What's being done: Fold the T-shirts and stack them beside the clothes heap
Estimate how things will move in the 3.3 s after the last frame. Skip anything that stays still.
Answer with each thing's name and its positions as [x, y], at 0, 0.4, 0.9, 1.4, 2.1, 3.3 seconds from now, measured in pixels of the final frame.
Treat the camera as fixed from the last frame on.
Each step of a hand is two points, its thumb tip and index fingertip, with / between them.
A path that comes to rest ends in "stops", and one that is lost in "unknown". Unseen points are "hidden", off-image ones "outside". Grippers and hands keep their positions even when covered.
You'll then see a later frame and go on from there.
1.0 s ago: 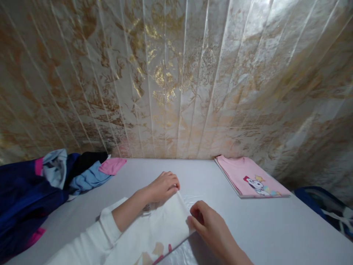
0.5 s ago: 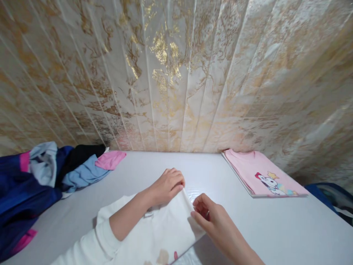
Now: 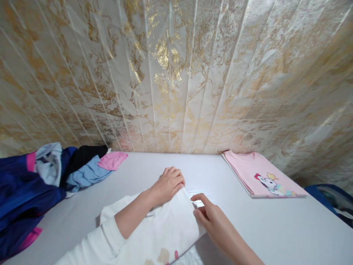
white printed T-shirt: [161, 230] [160, 230] [160, 230] [152, 221] [152, 221] [158, 202]
left hand: [184, 184]/[183, 188] [181, 183]/[181, 182] [180, 181]/[180, 183] [156, 231]/[169, 206] [120, 223]/[121, 195] [125, 205]/[121, 187]
right hand: [196, 211]/[190, 203] [196, 212]/[192, 204] [196, 211]/[190, 208] [188, 205]/[177, 194] [165, 208]/[169, 188] [183, 186]/[185, 177]

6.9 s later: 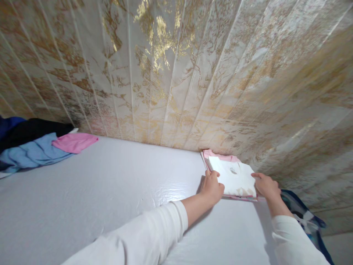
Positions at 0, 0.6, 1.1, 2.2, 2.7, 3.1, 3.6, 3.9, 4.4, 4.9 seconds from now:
light blue T-shirt: [34, 152] [34, 152] [34, 152] [34, 152] [34, 152] [34, 152] [34, 152] [34, 152] [34, 152] [31, 141]
navy jersey with red flag patch: [8, 124] [8, 124] [8, 124] [8, 124] [8, 124] [8, 124] outside hidden hidden hidden
black garment: [36, 130] [36, 130] [36, 130] [36, 130] [36, 130] [36, 130] [36, 130] [36, 130] outside outside
left hand: [219, 186]/[219, 176] [215, 210]/[214, 182] [231, 211]/[223, 186] [231, 219]/[225, 191] [225, 217]/[218, 195] [88, 184]/[101, 160] outside outside [15, 120]/[25, 129] [20, 110]/[26, 113]
right hand: [260, 178]/[254, 174] [218, 169]/[219, 164] [242, 177]/[245, 174] [234, 171]/[241, 168] [208, 158]/[206, 154] unknown

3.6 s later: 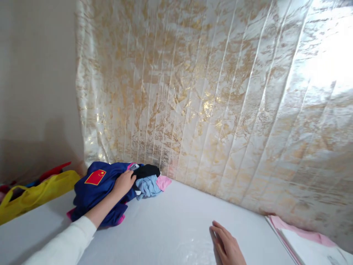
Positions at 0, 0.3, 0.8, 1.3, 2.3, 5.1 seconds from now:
light blue T-shirt: [148, 186] [148, 186] [148, 186] [152, 178] hidden [239, 250]
bright pink garment: [163, 183] [163, 183] [163, 183] [163, 183] [163, 183] [165, 172]
navy jersey with red flag patch: [102, 191] [100, 194] [112, 189] stops
black garment: [147, 172] [147, 172] [144, 166] [167, 179] stops
left hand: [137, 175]/[136, 172] [125, 169]/[129, 161] [155, 167]/[154, 171] [159, 163]/[160, 164] [203, 167]/[201, 163] [171, 169]/[169, 164]

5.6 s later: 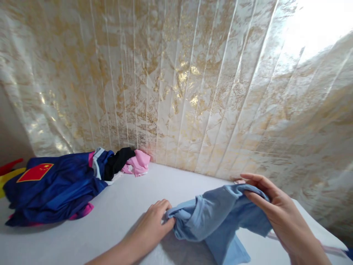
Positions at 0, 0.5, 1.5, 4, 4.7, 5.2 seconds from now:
light blue T-shirt: [221, 215] [202, 211] [189, 220] [172, 204] stops
left hand: [173, 217]/[173, 218] [167, 202]/[168, 184] [170, 182]/[169, 186] [180, 174]/[183, 171] [165, 220]/[172, 199] [173, 188]/[168, 177]
right hand: [245, 187]/[241, 177] [279, 183]/[272, 179] [211, 198]/[208, 195] [227, 173]/[225, 171] unknown

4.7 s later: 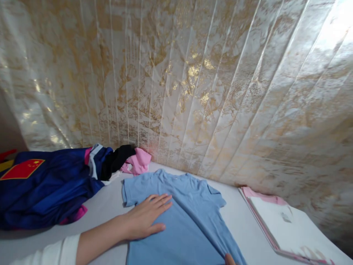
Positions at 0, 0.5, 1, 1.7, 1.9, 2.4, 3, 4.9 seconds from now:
left hand: [166, 230]/[174, 206] [174, 192]/[169, 180] [176, 183]/[175, 175] [160, 226]/[170, 211] [140, 239]/[152, 228] [145, 254]/[160, 232] [140, 230]/[152, 225] unknown

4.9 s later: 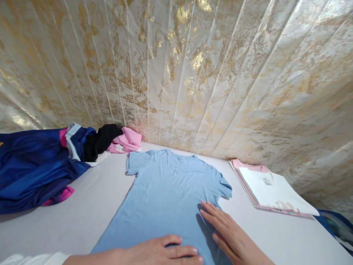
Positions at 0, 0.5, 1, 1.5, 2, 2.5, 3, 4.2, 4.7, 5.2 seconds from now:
right hand: [212, 236]/[199, 215] [212, 195]/[207, 181] [205, 193]/[202, 179] [206, 192]/[205, 178] [207, 192]/[205, 178] [209, 191]/[205, 178] [209, 191]/[205, 178] [212, 200]/[210, 184] [206, 198]/[202, 182] [192, 189]/[187, 178]

